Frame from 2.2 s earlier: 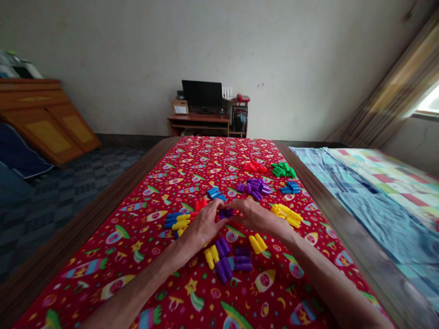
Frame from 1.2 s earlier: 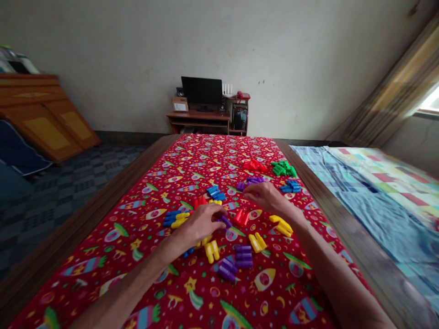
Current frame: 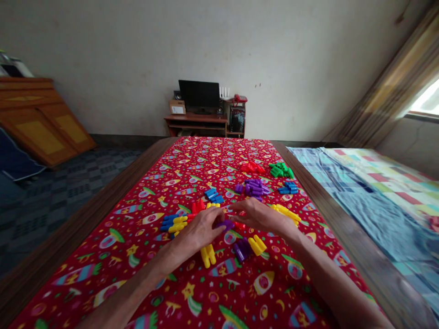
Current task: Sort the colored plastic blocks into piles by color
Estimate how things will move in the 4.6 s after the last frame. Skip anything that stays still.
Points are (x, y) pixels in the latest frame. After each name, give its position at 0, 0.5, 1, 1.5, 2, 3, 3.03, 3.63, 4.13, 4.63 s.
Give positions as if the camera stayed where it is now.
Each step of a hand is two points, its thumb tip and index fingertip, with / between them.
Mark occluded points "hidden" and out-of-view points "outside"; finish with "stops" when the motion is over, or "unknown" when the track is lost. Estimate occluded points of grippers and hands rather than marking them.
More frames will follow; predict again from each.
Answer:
purple plastic block: (227, 224) (262, 184) hidden hidden hidden hidden hidden hidden hidden hidden
purple plastic block: (242, 249) (243, 250) (231, 228) (224, 206) (254, 189) hidden hidden hidden hidden hidden
red plastic block: (240, 220) (240, 220) (240, 220) (240, 220) (240, 220) (235, 220) (235, 216) (258, 164) hidden hidden
red plastic block: (198, 207) (198, 207) (198, 207) (198, 207) (199, 207) (199, 207) (199, 207) (193, 199) (195, 200) (196, 202)
left hand: (222, 225)/(222, 225) (244, 251)/(256, 238) (231, 234)/(240, 212) (222, 204)/(220, 197) (218, 200)/(217, 196) (203, 210)/(207, 200) (203, 211)/(207, 201) (199, 198)/(200, 192) (201, 200)/(203, 194) (201, 200)/(203, 194)
right hand: (236, 217)/(236, 221) (261, 181)/(259, 181) (250, 190)/(248, 195) (228, 216)/(219, 205) (251, 188)/(256, 196) (237, 219)/(233, 223) (237, 217)/(234, 221) (262, 164)/(260, 168) (258, 168)/(255, 170) (248, 165)/(245, 168)

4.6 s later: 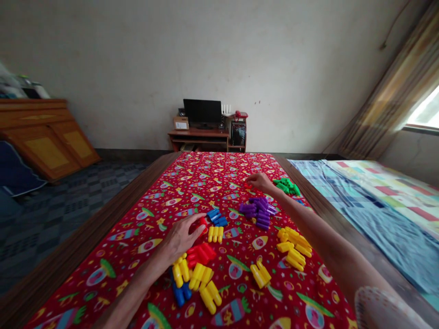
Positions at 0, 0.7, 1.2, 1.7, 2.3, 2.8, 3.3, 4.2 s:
red plastic block: (198, 226) (200, 226) (204, 221) (228, 189) (261, 181) hidden hidden hidden
red plastic block: (193, 256) (193, 256) (193, 256) (193, 256) (193, 256) (220, 234) (243, 215) hidden
yellow plastic block: (181, 272) (181, 272) (181, 272) (181, 272) (181, 272) (191, 265) (204, 235) (202, 239)
yellow plastic block: (178, 254) (178, 254) (178, 254) (178, 254) (178, 254) (193, 247) (213, 232) (208, 224)
left hand: (204, 223)/(206, 215) (205, 225)/(208, 217) (205, 217)/(201, 206) (206, 212)/(208, 209) (185, 225)/(188, 218) (201, 272)/(195, 233) (215, 236)/(215, 225) (206, 228)/(210, 223)
right hand: (252, 182)/(249, 185) (258, 186)/(257, 185) (220, 216)/(213, 210) (228, 195)/(225, 186) (259, 177)/(261, 183) (208, 261)/(196, 255) (237, 218)/(234, 216) unknown

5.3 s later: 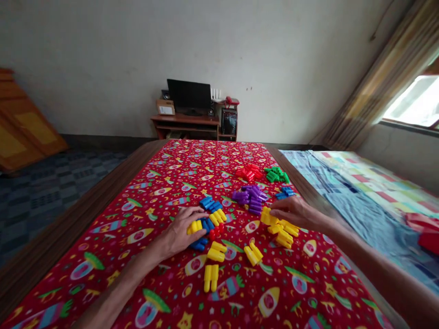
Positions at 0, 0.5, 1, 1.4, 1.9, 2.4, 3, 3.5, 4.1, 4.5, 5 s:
yellow plastic block: (211, 278) (211, 278) (211, 278) (211, 278) (211, 278) (211, 278) (211, 278) (211, 278) (220, 264) (263, 247) (289, 225)
yellow plastic block: (217, 252) (217, 252) (217, 252) (217, 252) (217, 252) (217, 252) (223, 251) (272, 244) (300, 238) hidden hidden
yellow plastic block: (218, 218) (218, 218) (218, 218) (224, 215) (224, 219) (286, 220) hidden hidden hidden hidden hidden
yellow plastic block: (195, 228) (206, 225) (260, 229) hidden hidden hidden hidden hidden hidden hidden hidden
yellow plastic block: (269, 217) (279, 220) hidden hidden hidden hidden hidden hidden hidden hidden hidden
left hand: (204, 228)/(206, 217) (208, 227)/(209, 213) (226, 231)/(229, 223) (222, 214)/(226, 208) (222, 215)/(222, 214) (241, 229)/(247, 225) (213, 248)/(222, 247) (247, 254)/(247, 233) (217, 270)/(230, 258) (256, 252)/(249, 233) (253, 253)/(257, 247)
right hand: (269, 213)/(278, 222) (282, 227)/(280, 232) (258, 231)/(253, 228) (292, 228)/(286, 224) (280, 232)/(270, 227) (282, 221)/(276, 211) (295, 217)/(289, 212) (271, 238)/(265, 237) (289, 232)/(291, 238) (263, 258)/(253, 242) (288, 232)/(281, 225)

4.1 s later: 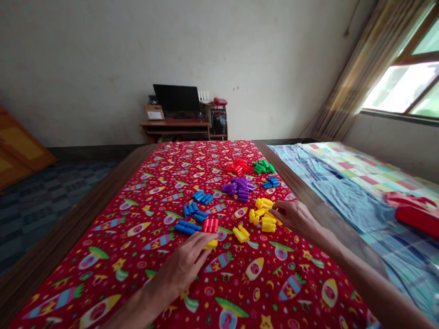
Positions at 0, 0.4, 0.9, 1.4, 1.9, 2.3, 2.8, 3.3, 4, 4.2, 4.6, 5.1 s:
red plastic block: (211, 226) (211, 226) (211, 226) (211, 226) (208, 226) (214, 210) (233, 158) hidden hidden hidden hidden hidden
yellow plastic block: (241, 234) (241, 234) (242, 229) (266, 203) hidden hidden hidden hidden hidden hidden hidden hidden
yellow plastic block: (211, 244) (246, 225) (269, 207) hidden hidden hidden hidden hidden hidden hidden hidden hidden
blue plastic block: (199, 196) (199, 196) (199, 196) (199, 196) (199, 196) (199, 196) (199, 196) (199, 196) (199, 200) (199, 194) (255, 178) (266, 184)
left hand: (208, 248)/(219, 238) (240, 230)/(235, 217) (240, 232)/(243, 227) (226, 221)/(231, 219) (210, 229)/(215, 217) (222, 219)/(216, 198) (194, 196)/(198, 197) (173, 200)/(178, 199) (173, 202)/(180, 200) stops
right hand: (269, 212)/(273, 217) (245, 233)/(237, 221) (267, 211)/(264, 207) (263, 208)/(257, 198) (269, 204)/(264, 198) (229, 222)/(217, 215) (233, 157)/(236, 164) (240, 156)/(239, 157) (201, 207)/(193, 202) (202, 197)/(195, 195) (256, 183)/(253, 176) (265, 185)/(265, 184)

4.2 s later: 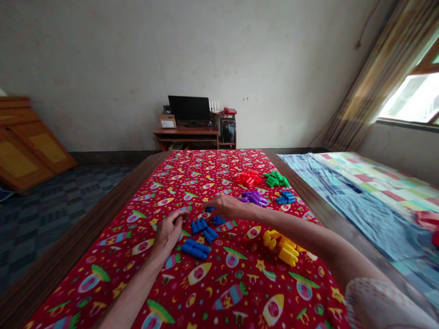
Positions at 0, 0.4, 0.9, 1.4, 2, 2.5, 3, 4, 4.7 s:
blue plastic block: (210, 209) (270, 192) (282, 199) hidden hidden hidden hidden hidden hidden
blue plastic block: (218, 220) (218, 220) (218, 220) (244, 201) (267, 183) hidden hidden hidden hidden
blue plastic block: (210, 234) (210, 234) (210, 234) (210, 234) (210, 234) (210, 234) (210, 234) (210, 234) (225, 218)
right hand: (213, 213)/(205, 209) (271, 198)/(267, 190) (281, 201)/(281, 199) (218, 232)/(208, 228) (267, 188)/(257, 181) (272, 185)/(269, 189) (200, 232)/(194, 229) (293, 196)/(297, 198) (226, 224)/(221, 224)

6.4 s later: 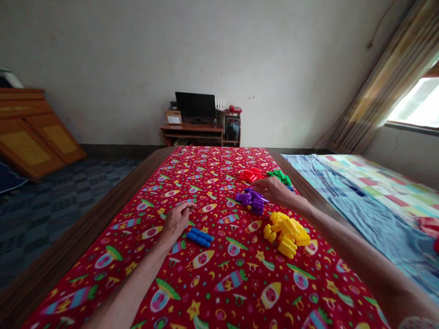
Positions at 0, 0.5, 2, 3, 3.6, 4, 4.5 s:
blue plastic block: (204, 240) (194, 236) hidden hidden hidden hidden hidden
blue plastic block: (193, 235) hidden (207, 215) hidden hidden hidden hidden
left hand: (189, 209)/(195, 208) (188, 209)/(194, 207) (207, 215)/(204, 220) (221, 225)/(225, 229) (201, 213)/(206, 211) (192, 213)/(197, 210) (191, 213)/(197, 210)
right hand: (256, 190)/(257, 196) (200, 239)/(194, 236) (267, 190)/(264, 189) unknown

